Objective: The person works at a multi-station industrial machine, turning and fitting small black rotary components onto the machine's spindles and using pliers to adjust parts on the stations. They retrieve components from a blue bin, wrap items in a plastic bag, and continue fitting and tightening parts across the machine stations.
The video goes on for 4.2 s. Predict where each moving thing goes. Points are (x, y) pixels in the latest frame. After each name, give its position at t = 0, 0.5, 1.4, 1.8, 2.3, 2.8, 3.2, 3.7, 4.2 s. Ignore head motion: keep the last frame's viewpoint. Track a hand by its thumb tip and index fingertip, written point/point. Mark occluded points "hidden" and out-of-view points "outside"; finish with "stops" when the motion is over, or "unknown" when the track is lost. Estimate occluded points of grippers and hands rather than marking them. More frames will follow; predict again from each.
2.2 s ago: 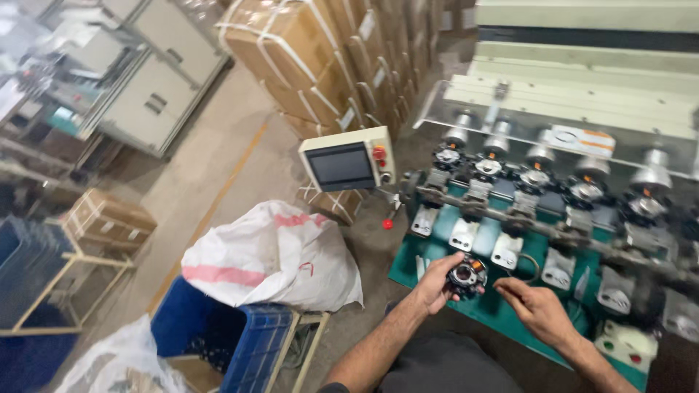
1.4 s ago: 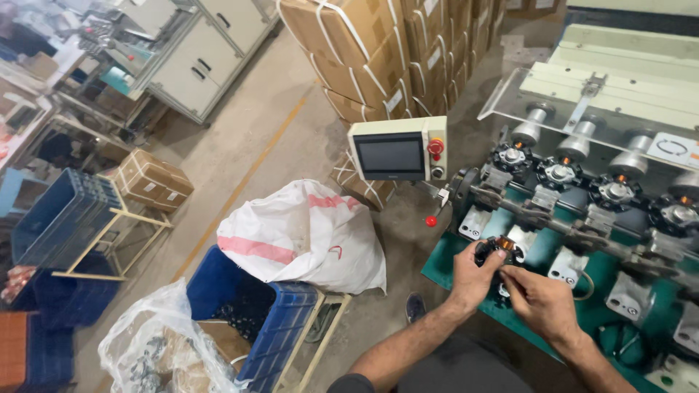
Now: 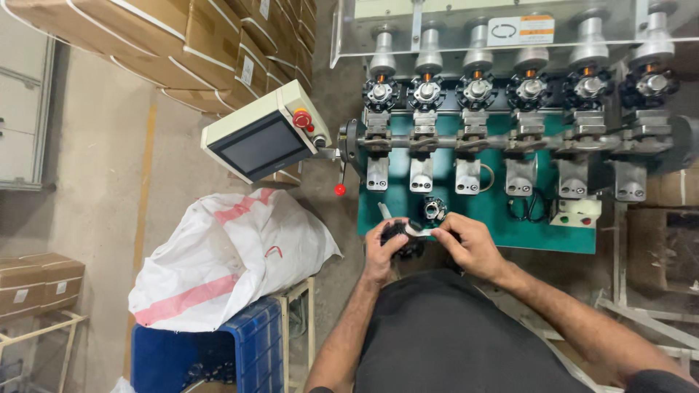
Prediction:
black stator with copper winding: (400, 237) (422, 227) (437, 227) (599, 335) outside hidden hidden hidden hidden
white tape strip: (421, 230) (435, 224) hidden hidden hidden hidden hidden hidden hidden
left hand: (411, 237)/(412, 223) (426, 239)/(428, 204) (447, 210)/(443, 206) (462, 247)/(459, 248) (478, 243)/(467, 241) (440, 244)/(432, 247) (414, 251)/(410, 250) (313, 378)/(312, 374) outside
right hand: (436, 234)/(444, 239) (453, 239)/(449, 216) (444, 199)/(445, 213) (610, 326)/(596, 323) outside outside (558, 223)/(555, 226) (347, 274)/(349, 273) (266, 343)/(271, 341)

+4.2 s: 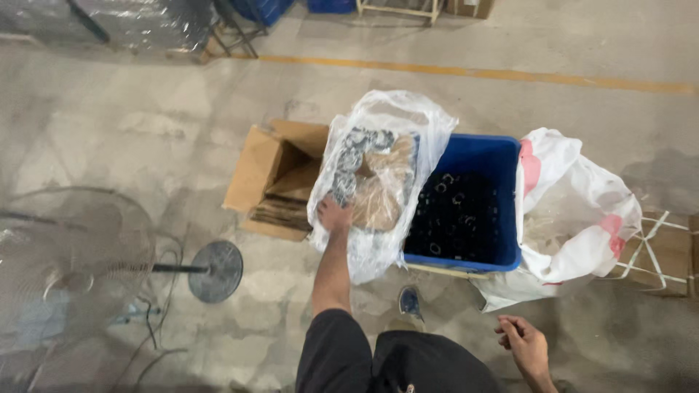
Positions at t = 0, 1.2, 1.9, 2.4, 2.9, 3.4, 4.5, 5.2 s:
plastic-wrapped black stator 1: (336, 203) (446, 193) (462, 235) hidden hidden hidden hidden hidden
plastic-wrapped black stator 2: (344, 183) (344, 183) (344, 183) (339, 183) (407, 202) (454, 208) hidden hidden
bunch of small clear wrappers: hidden hidden hidden (469, 231) hidden hidden (468, 214) (488, 270)
left hand: (356, 197)/(324, 188) (428, 198)/(438, 197) (456, 236)/(451, 238) (356, 188)/(330, 174) (385, 203)/(397, 197) (424, 190)/(433, 191) (432, 207)/(430, 207) (388, 146)/(378, 145)
right hand: (502, 315)/(496, 314) (458, 208)/(461, 204) (458, 224)/(456, 226) (444, 213)/(437, 206) (426, 212)/(417, 205) (465, 237)/(464, 233) (468, 204)/(465, 203) (482, 233)/(480, 224)

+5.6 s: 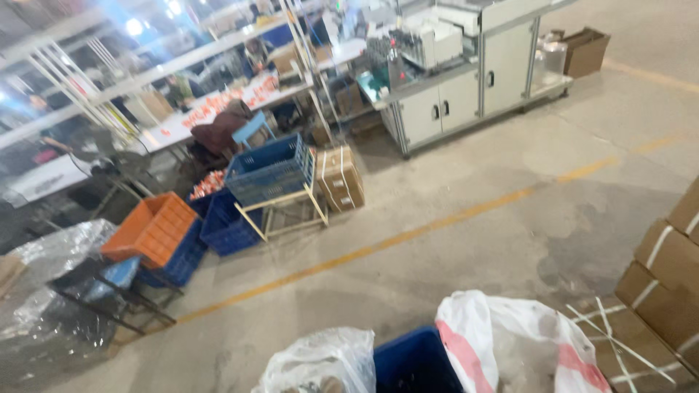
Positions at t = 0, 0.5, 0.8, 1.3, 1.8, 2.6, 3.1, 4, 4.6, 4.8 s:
left hand: (313, 380)/(304, 381) outside outside outside outside outside outside outside outside outside
right hand: (404, 380)/(400, 362) outside outside outside outside outside outside outside outside outside

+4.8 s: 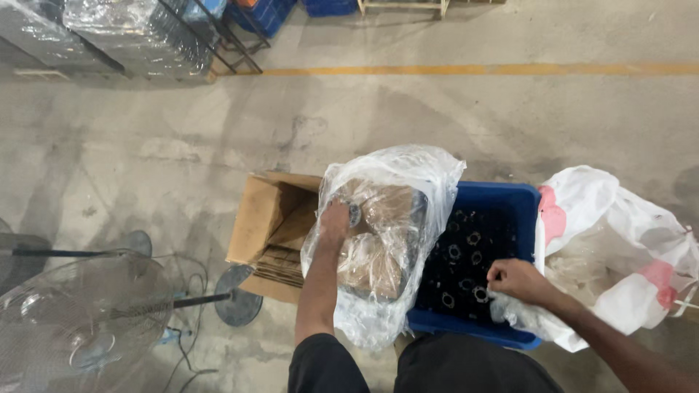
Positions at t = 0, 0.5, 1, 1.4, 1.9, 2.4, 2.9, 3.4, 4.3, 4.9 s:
plastic-wrapped black stator 5: (347, 213) (397, 238) (466, 258) (478, 274) hidden hidden hidden hidden hidden hidden
bunch of small clear wrappers: (518, 311) (459, 292) (497, 317) (511, 316) (611, 237) hidden hidden hidden hidden hidden
large clear plastic bag: (380, 240) (380, 240) (380, 240) (380, 240) (368, 235) (398, 258) (351, 237) (237, 207) (305, 213) (300, 214)
left hand: (346, 210)/(346, 207) (376, 229)/(378, 227) (443, 256)/(446, 259) (475, 279)/(477, 275) (384, 297)/(379, 262) (394, 294)/(403, 290) (368, 284)/(362, 265) (266, 215)/(252, 209) (335, 233)/(333, 229) (463, 274)/(442, 249)
right hand: (490, 280)/(490, 274) (441, 252)/(430, 239) (498, 281)/(499, 285) (490, 283)/(486, 268) (649, 239)/(647, 234) (485, 266)/(505, 200) (386, 247)/(380, 235) (374, 287)/(376, 277) (492, 345)/(494, 339) (467, 260)/(478, 258)

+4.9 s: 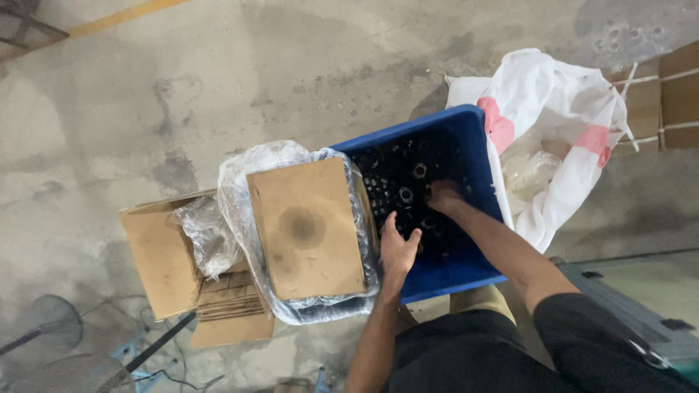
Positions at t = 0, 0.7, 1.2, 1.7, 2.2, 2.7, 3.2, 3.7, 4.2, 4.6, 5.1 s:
black stator core 1: hidden hidden (418, 152) (488, 218) (536, 392) outside outside outside outside outside outside
black stator core 3: hidden hidden hidden hidden hidden (411, 185) (560, 336) outside outside outside outside
black stator core 4: hidden hidden hidden hidden hidden (386, 180) (521, 301) outside outside outside outside
left hand: (423, 224)/(392, 204) (397, 216)/(390, 198) (421, 185)/(421, 173) (436, 207)/(442, 195) (423, 223)/(433, 203) (401, 194)/(412, 166) (486, 215)/(477, 197) outside outside outside outside
right hand: (419, 198)/(429, 190) (417, 175)/(415, 173) (405, 148)/(412, 133) (496, 229)/(494, 195) (539, 390)/outside outside outside outside outside outside outside

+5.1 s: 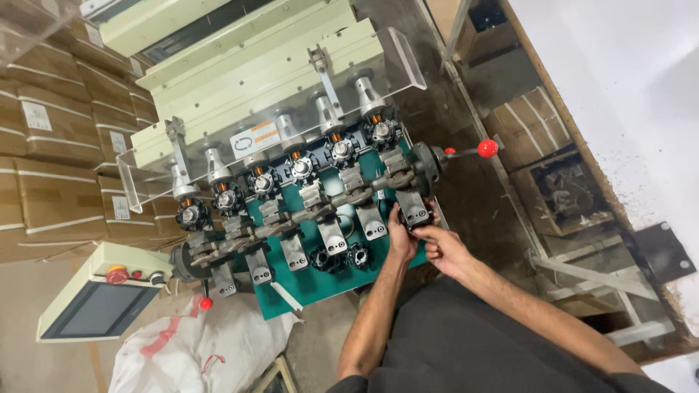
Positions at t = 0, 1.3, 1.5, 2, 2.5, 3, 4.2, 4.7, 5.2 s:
black stator core 2: (358, 257) (375, 234) stops
black stator core 3: (336, 262) (336, 262) (336, 262) (345, 264) (339, 248) (342, 255) (342, 255) (342, 255) (350, 246)
black stator core 4: (322, 260) (322, 260) (322, 260) (322, 260) (322, 262) (321, 264) (330, 286) (319, 260) (318, 259)
left hand: (396, 198)/(427, 192) (367, 207)/(399, 209) (386, 236)/(388, 231) (329, 248)/(359, 262) (329, 226)/(357, 223) (339, 257)/(319, 234) (322, 255)/(336, 263) (303, 243)/(329, 241) (372, 258)/(361, 241)
right hand: (413, 226)/(417, 224) (371, 238)/(374, 236) (374, 259)/(368, 252) (351, 269)/(355, 265) (340, 254)/(336, 254) (365, 269)/(363, 271) (313, 291)/(315, 296) (307, 270)/(311, 270) (394, 287)/(389, 289)

